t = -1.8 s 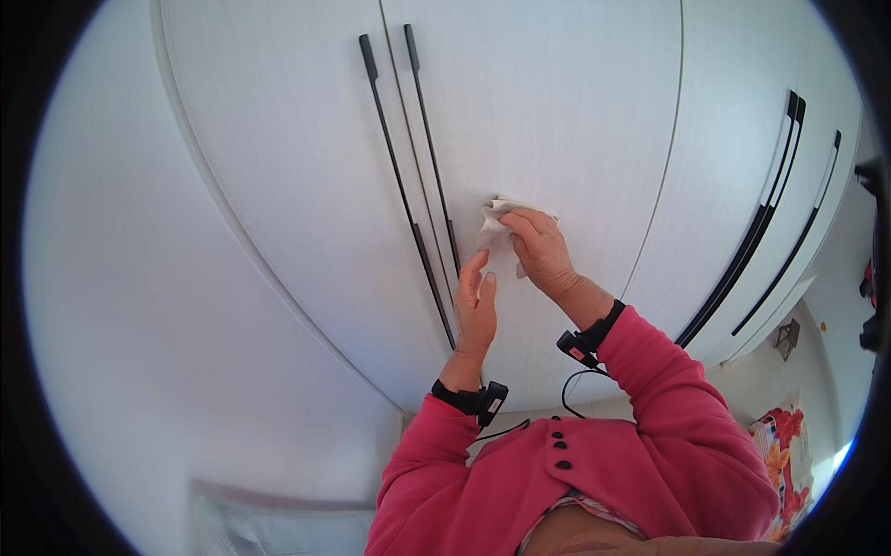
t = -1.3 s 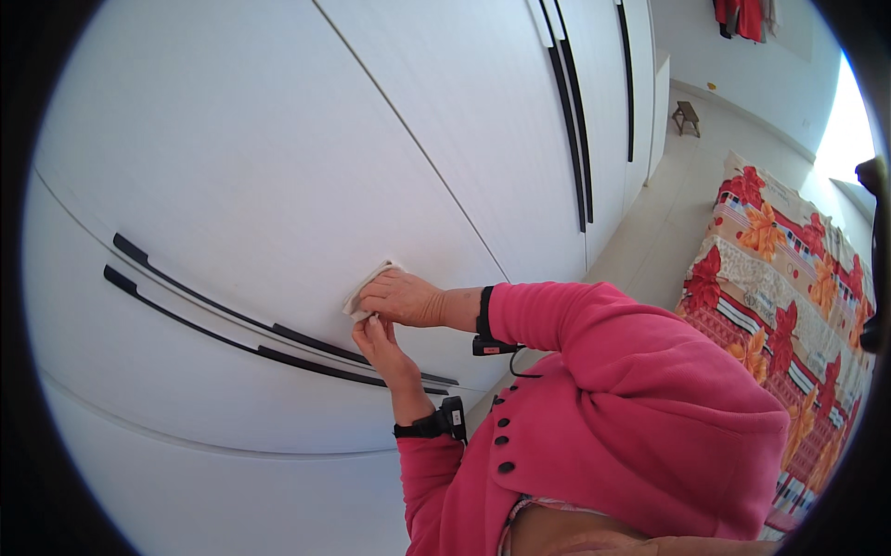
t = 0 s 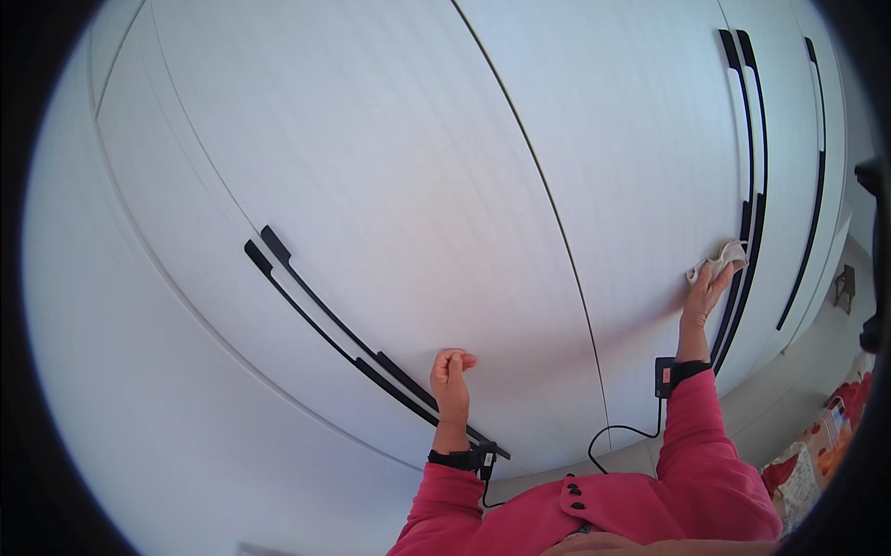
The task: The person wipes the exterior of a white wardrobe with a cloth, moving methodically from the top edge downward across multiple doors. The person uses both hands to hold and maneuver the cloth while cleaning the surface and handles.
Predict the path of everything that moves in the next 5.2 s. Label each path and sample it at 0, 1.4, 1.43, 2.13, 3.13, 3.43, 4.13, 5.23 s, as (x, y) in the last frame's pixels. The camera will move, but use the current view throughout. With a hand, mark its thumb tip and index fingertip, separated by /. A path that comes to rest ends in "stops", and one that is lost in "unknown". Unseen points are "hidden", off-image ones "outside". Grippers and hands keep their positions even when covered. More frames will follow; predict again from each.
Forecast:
beige cleaning cloth: (720, 263) outside outside outside (208, 185) (224, 221) outside (229, 96)
left hand: (456, 354)/(465, 354) (407, 321)/(417, 314) (404, 319)/(414, 312) (405, 313)/(414, 302) (382, 370)/(391, 364) (390, 369)/(399, 363) (352, 355)/(357, 351) (403, 305)/(413, 301)
right hand: (711, 264)/(731, 260) outside outside outside (215, 192)/(202, 178) (236, 224)/(221, 213) outside (238, 96)/(224, 77)

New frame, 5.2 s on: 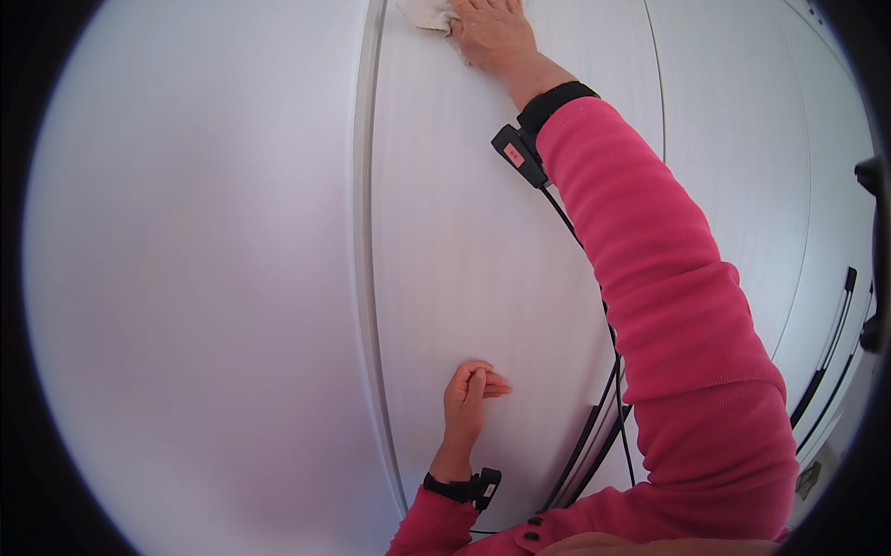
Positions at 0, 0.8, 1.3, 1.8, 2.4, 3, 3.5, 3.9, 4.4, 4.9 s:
beige cleaning cloth: (439, 13) (459, 34) (557, 126) (547, 182) (521, 292) (833, 138) (826, 145) (826, 133) (834, 142) (805, 149)
left hand: (477, 369)/(489, 368) (451, 393)/(465, 394) (253, 419)/(262, 422) (310, 459)/(321, 463) outside outside (800, 379)/(817, 341) (866, 202)/(848, 146) (856, 212)/(847, 149) (835, 201)/(814, 141)
right hand: (451, 21)/outside (475, 44)/(474, 17) (526, 126)/(578, 110) (414, 34)/outside (548, 325)/(529, 280) (827, 150)/(830, 110) (820, 163)/(827, 125) (807, 176)/(817, 131) (818, 183)/(830, 142) (799, 187)/(801, 134)

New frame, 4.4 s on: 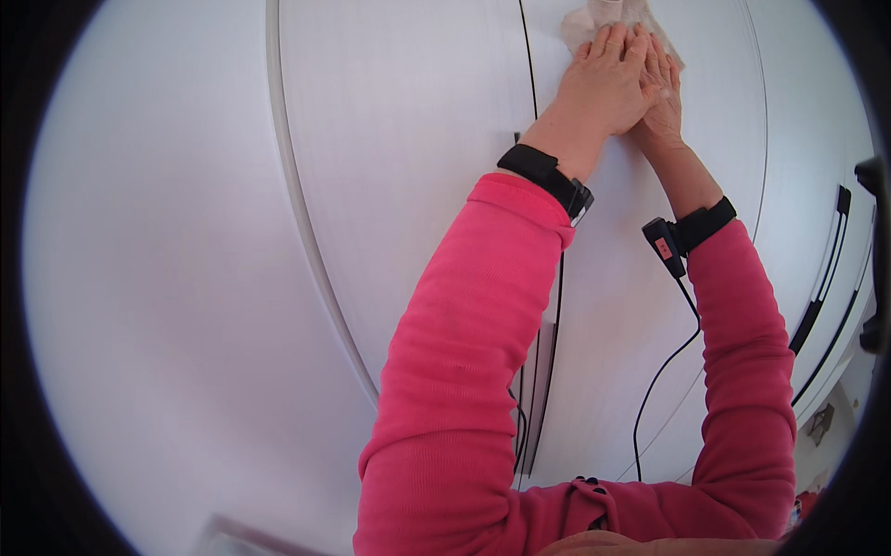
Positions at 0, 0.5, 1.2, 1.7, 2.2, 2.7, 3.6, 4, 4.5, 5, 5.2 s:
beige cleaning cloth: (613, 28) (515, 56) (482, 113) (465, 125) (446, 71) (432, 45) (444, 281) (459, 142) (457, 43) (539, 56) (574, 65)
left hand: (656, 86)/(635, 27) (585, 83)/(547, 41) (528, 140)/(483, 112) (497, 140)/(462, 118) (476, 82)/(452, 57) (452, 56)/(430, 37) (458, 293)/(438, 273) (467, 151)/(446, 129) (491, 58)/(465, 32) unknown
right hand: (609, 71)/(618, 28) (547, 83)/(540, 40) (495, 151)/(479, 115) (532, 133)/(525, 102) (560, 141)/(552, 124) (554, 137)/(548, 122) (542, 160)/(538, 152) (532, 163)/(531, 153) (527, 170)/(524, 161) (658, 116)/(667, 87) (655, 70)/(667, 37)

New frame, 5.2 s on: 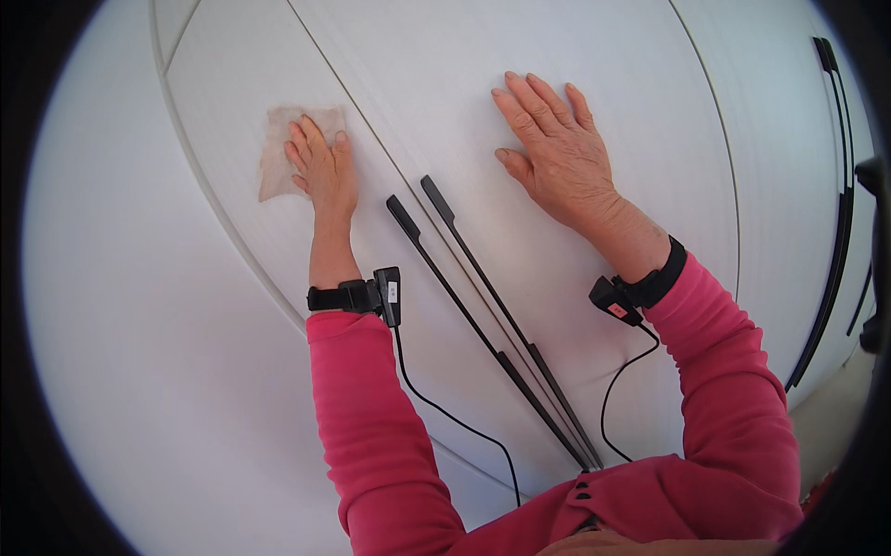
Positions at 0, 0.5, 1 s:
beige cleaning cloth: (434, 189) (544, 167) (630, 227)
right hand: (519, 146)/(509, 92) (519, 177)/(507, 139) (645, 233)/(650, 212)

